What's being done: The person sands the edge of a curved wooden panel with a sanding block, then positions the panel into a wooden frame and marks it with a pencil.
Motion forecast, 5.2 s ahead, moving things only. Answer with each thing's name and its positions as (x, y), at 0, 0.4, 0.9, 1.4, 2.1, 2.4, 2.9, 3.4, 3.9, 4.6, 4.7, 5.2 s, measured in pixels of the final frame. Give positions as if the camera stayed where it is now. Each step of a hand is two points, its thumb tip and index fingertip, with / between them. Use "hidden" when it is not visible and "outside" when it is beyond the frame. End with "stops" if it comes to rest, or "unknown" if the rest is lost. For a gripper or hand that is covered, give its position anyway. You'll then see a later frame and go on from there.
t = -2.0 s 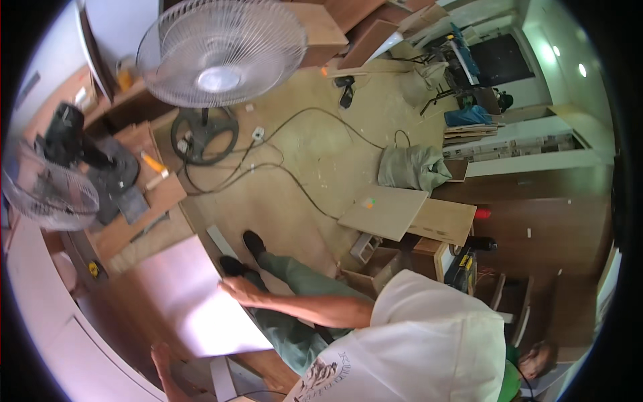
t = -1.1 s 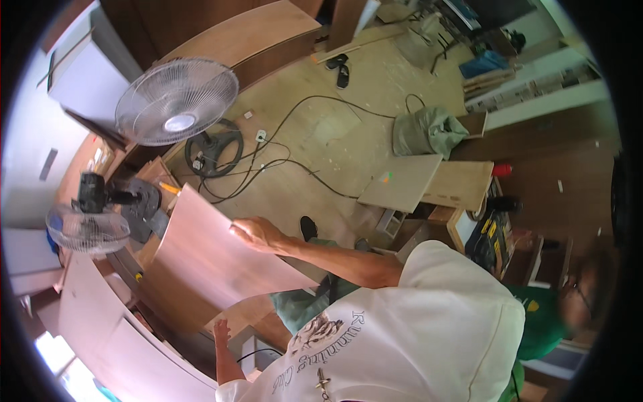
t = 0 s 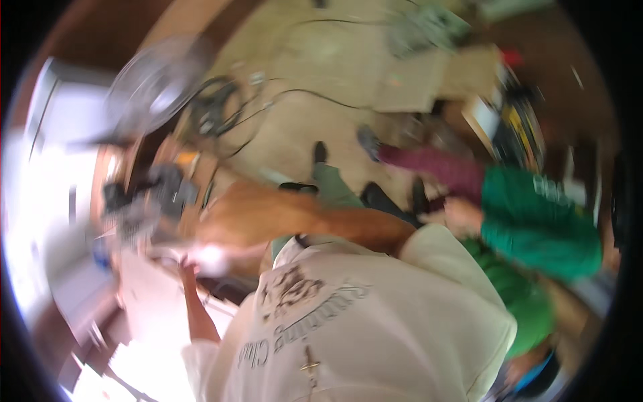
brown wood-grain panel: (213, 259) (174, 300) (162, 303) (180, 290) (180, 297) (183, 248) (225, 120) (337, 29) outside outside outside outside
left hand: (181, 272)/(176, 264) (235, 310)/(231, 303) (302, 315)/(300, 308) (271, 340)/(268, 331) (180, 331)/(168, 326) (173, 307)/(174, 305) (176, 226)/(179, 230) (319, 0)/(315, 2) outside outside outside (208, 7)/(210, 10)
right hand: (208, 257)/(209, 250) (144, 261)/(164, 239) (97, 272)/(108, 249) (81, 280)/(87, 260) (133, 356)/(136, 320) (117, 190)/(142, 168) (342, 87)/(350, 75) (376, 44)/(362, 44) (472, 13)/(463, 7) unknown

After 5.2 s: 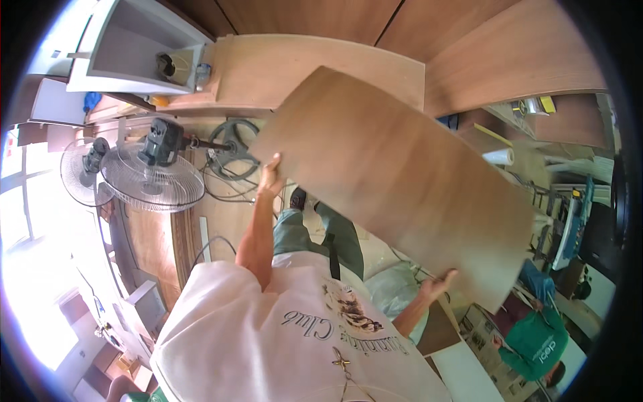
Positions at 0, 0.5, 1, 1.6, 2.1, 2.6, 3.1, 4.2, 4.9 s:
brown wood-grain panel: (392, 176) (328, 143) (314, 116) (313, 88) (309, 88) (303, 81) (323, 88) (309, 80) (303, 77)
left hand: (272, 154)/(278, 151) (196, 152)/(201, 146) (186, 131)/(192, 125) (184, 112)/(190, 106) (216, 114)/(222, 113) (222, 110)/(226, 109) (218, 116)/(225, 118) (227, 114)/(230, 114) (226, 111)/(231, 114)
right hand: (454, 269)/(452, 258) (392, 198)/(389, 194) (386, 176)/(383, 173) (382, 148)/(378, 144) (372, 136)/(367, 132) (369, 125)/(363, 121) (369, 119)/(366, 119) (372, 119)/(368, 120) (374, 118)/(369, 122)

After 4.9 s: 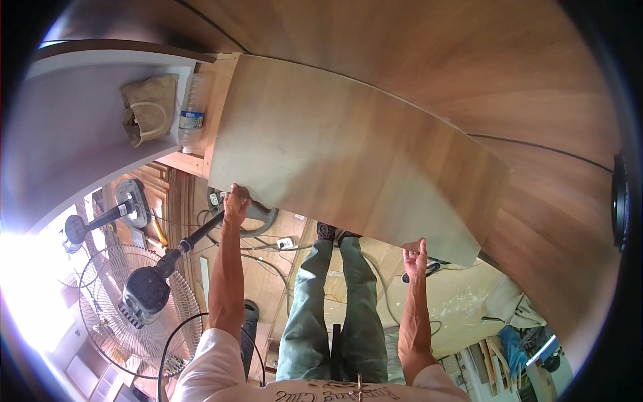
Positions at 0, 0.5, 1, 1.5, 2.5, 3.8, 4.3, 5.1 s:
brown wood-grain panel: (354, 153) (357, 150) (390, 174) (373, 170) (378, 165) (363, 157) stops
left hand: (234, 183)/(241, 186) (214, 184)/(221, 181) (215, 183)/(222, 185) (234, 185)/(240, 194) (231, 186)/(237, 184) (240, 184)/(244, 187) stops
right hand: (428, 241)/(419, 237) (412, 230)/(398, 234) (416, 254)/(410, 252) (425, 266)/(426, 261) (420, 240)/(405, 243) stops

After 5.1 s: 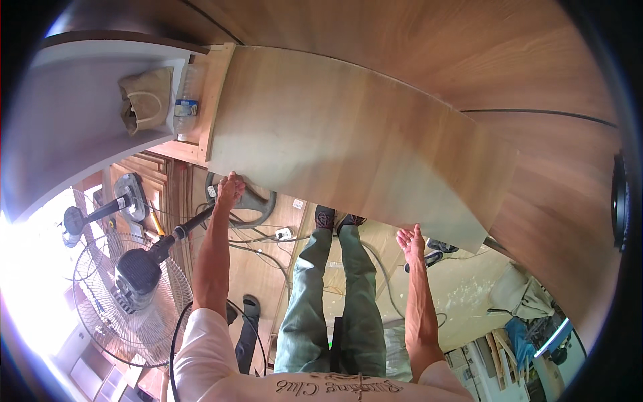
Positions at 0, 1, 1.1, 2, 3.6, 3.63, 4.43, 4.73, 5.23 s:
brown wood-grain panel: (357, 143) (357, 144) (351, 145) (354, 155) (534, 356) (545, 358) hidden (135, 379) (277, 197)
left hand: (231, 172)/(236, 178) (235, 174)/(238, 180) (228, 175)/(231, 179) (231, 188)/(236, 191) (217, 262)/(214, 251) (213, 270)/(209, 255) (167, 401)/(147, 371) (186, 347)/(188, 315) (227, 251)/(235, 227)
right hand: (417, 224)/(405, 229) (427, 234)/(420, 230) (426, 236)/(420, 231) (420, 244)/(416, 243) outside/(466, 384) outside/(468, 388) unknown

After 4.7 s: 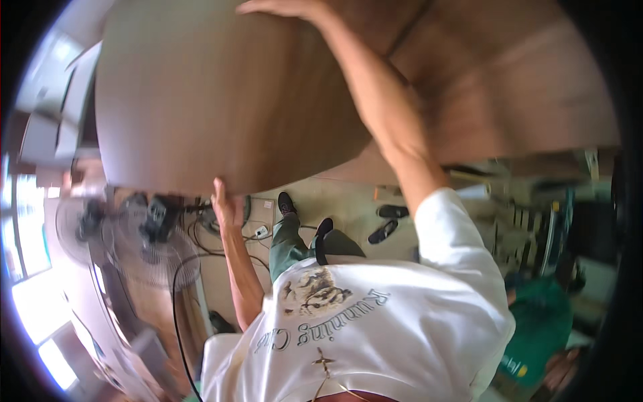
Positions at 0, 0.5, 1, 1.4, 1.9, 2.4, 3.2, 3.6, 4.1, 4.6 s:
brown wood-grain panel: (236, 100) (259, 140) (305, 154) (306, 144) (326, 144) (327, 140) (295, 140) (295, 143) (287, 139) (279, 140)
left hand: (218, 181)/(221, 167) (236, 166)/(238, 162) (236, 181)/(240, 177) (249, 180)/(249, 176) (262, 171)/(264, 168) (263, 172)/(266, 168) (266, 170)/(269, 170) (249, 175)/(248, 180) (251, 172)/(253, 177) (252, 174)/(255, 177)
right hand: (243, 11)/outside (336, 140)/(345, 135) (366, 195)/(361, 192) (377, 188)/(372, 184) (384, 183)/(381, 180) (385, 181)/(381, 179) (381, 177)/(377, 189) (386, 179)/(377, 195) (339, 75)/(335, 78) (281, 40)/(277, 40)

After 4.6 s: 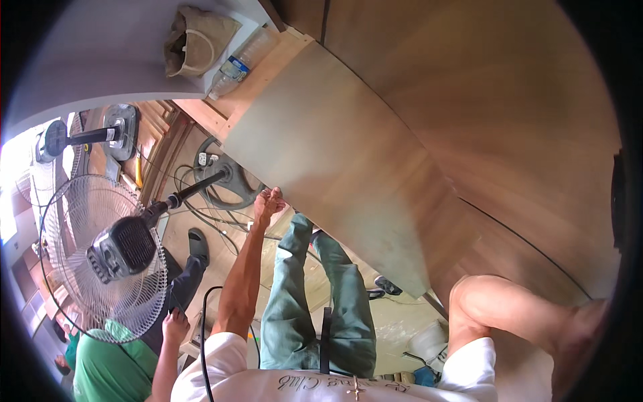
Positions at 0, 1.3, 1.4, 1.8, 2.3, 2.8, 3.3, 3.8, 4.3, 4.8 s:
brown wood-grain panel: (337, 166) (332, 153) stops
left hand: (274, 186)/(276, 193) (240, 160)/(239, 169) stops
right hand: (556, 379)/(564, 363) (327, 54)/(325, 48) (327, 54)/(325, 48) (324, 51)/(323, 45) stops

